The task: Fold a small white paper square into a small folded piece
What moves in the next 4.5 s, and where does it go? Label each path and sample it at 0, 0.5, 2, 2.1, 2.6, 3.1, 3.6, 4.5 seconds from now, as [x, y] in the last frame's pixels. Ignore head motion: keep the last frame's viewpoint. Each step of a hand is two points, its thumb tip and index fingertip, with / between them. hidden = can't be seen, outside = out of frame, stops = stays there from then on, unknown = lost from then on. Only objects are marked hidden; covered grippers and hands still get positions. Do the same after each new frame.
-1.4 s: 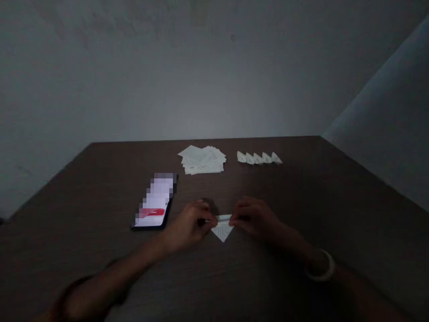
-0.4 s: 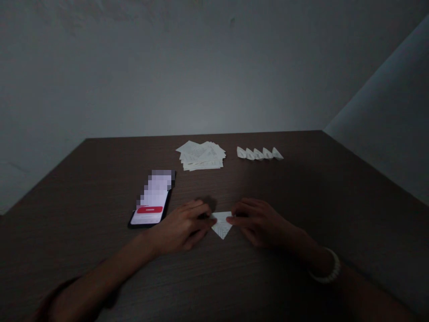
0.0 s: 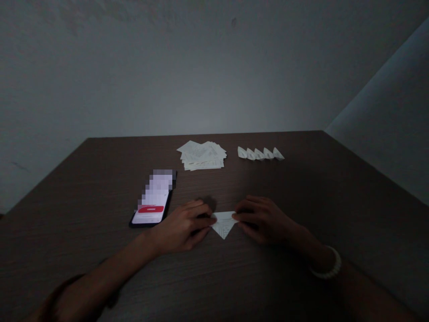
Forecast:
left hand: [210, 228]/[220, 225] [213, 220]/[218, 224] [212, 221]/[217, 225] [211, 223]/[216, 227] [213, 232]/[217, 230] [210, 228]/[214, 232] [210, 235]/[220, 228] [210, 237]/[223, 224]
right hand: [242, 224]/[234, 222] [240, 218]/[238, 218] [242, 217]/[241, 219] [242, 218]/[239, 219] [239, 225]/[240, 225] [235, 225]/[223, 222] [236, 225]/[223, 224] [246, 226]/[238, 225]

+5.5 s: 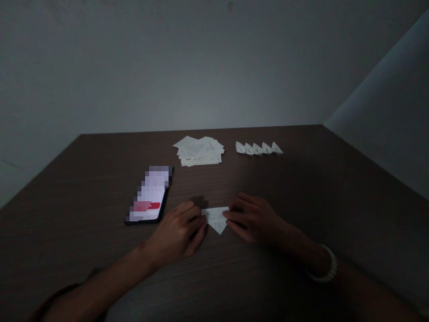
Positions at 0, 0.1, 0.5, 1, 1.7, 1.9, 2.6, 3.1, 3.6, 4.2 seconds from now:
left hand: [206, 224]/[207, 225] [206, 224]/[205, 225] [206, 228]/[218, 219] [201, 226]/[203, 228] [210, 217]/[214, 205] [208, 217]/[214, 215] [211, 220]/[212, 223] [200, 228]/[200, 239] [211, 217]/[210, 222] [209, 214]/[212, 216]
right hand: [231, 221]/[229, 219] [231, 222]/[229, 220] [231, 221]/[229, 220] [231, 221]/[228, 218] [229, 217]/[231, 216] [233, 214]/[229, 212] [228, 219]/[225, 220] [229, 221]/[225, 221] [226, 214]/[221, 206] [224, 212]/[221, 206]

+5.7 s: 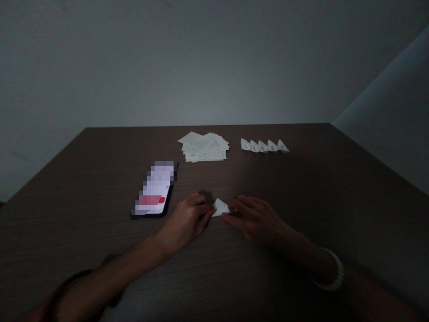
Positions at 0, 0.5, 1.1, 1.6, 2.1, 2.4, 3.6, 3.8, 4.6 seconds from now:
left hand: [214, 210]/[217, 212] [213, 210]/[216, 213] [211, 211]/[216, 204] [212, 224]/[222, 214] [211, 223]/[219, 213] [207, 222]/[216, 213] [208, 223]/[216, 222] [207, 224]/[220, 215] [203, 228]/[217, 226]
right hand: [231, 217]/[227, 217] [247, 212]/[242, 213] [238, 224]/[226, 216] [237, 223]/[226, 216] [237, 224]/[226, 216] [236, 224]/[226, 216] [235, 215]/[230, 210] stops

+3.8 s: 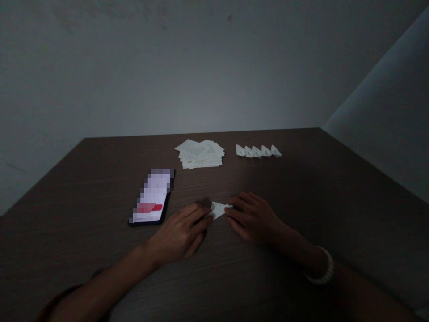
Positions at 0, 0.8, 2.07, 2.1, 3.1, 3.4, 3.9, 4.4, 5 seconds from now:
left hand: [203, 229]/[216, 220] [200, 233]/[213, 231] [206, 229]/[213, 227] [207, 228]/[214, 227] [204, 218]/[210, 212] [206, 220]/[211, 217] [206, 226]/[211, 226] [207, 228]/[215, 225] [212, 225]/[214, 228]
right hand: [230, 219]/[226, 214] [231, 219]/[226, 214] [243, 203]/[234, 199] [242, 203]/[234, 198] [231, 213]/[230, 215] [233, 214]/[230, 216] [237, 220]/[228, 218] [226, 222]/[227, 217] [230, 222]/[221, 221]

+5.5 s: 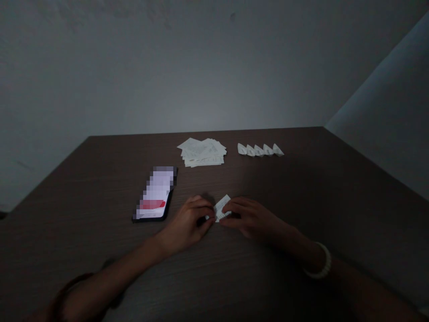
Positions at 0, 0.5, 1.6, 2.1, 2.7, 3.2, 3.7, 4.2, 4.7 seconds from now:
left hand: [215, 218]/[218, 221] [214, 218]/[217, 222] [203, 228]/[212, 227] [204, 229]/[210, 228] [204, 229]/[209, 229] [204, 230]/[212, 225] [204, 229]/[212, 225] [204, 230]/[215, 220] [205, 231]/[213, 224]

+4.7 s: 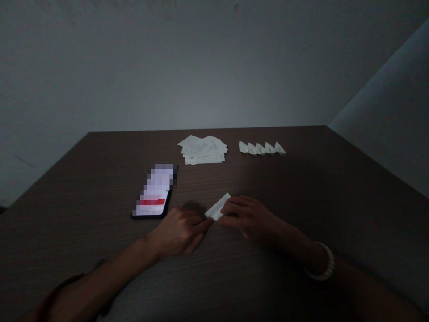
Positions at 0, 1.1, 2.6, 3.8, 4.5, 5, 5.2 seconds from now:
small folded white paper: [218, 208] [224, 213] [227, 201] [236, 206] [231, 204] stops
left hand: [205, 229]/[213, 223] [203, 227]/[213, 223] [233, 217]/[234, 215] [234, 209]/[236, 213] [229, 220]/[240, 218] [228, 221]/[241, 212] [227, 222]/[240, 213]
right hand: [233, 222]/[218, 222] [235, 202]/[227, 191] [238, 207]/[234, 198] [250, 227]/[238, 215] [249, 224]/[240, 212] stops

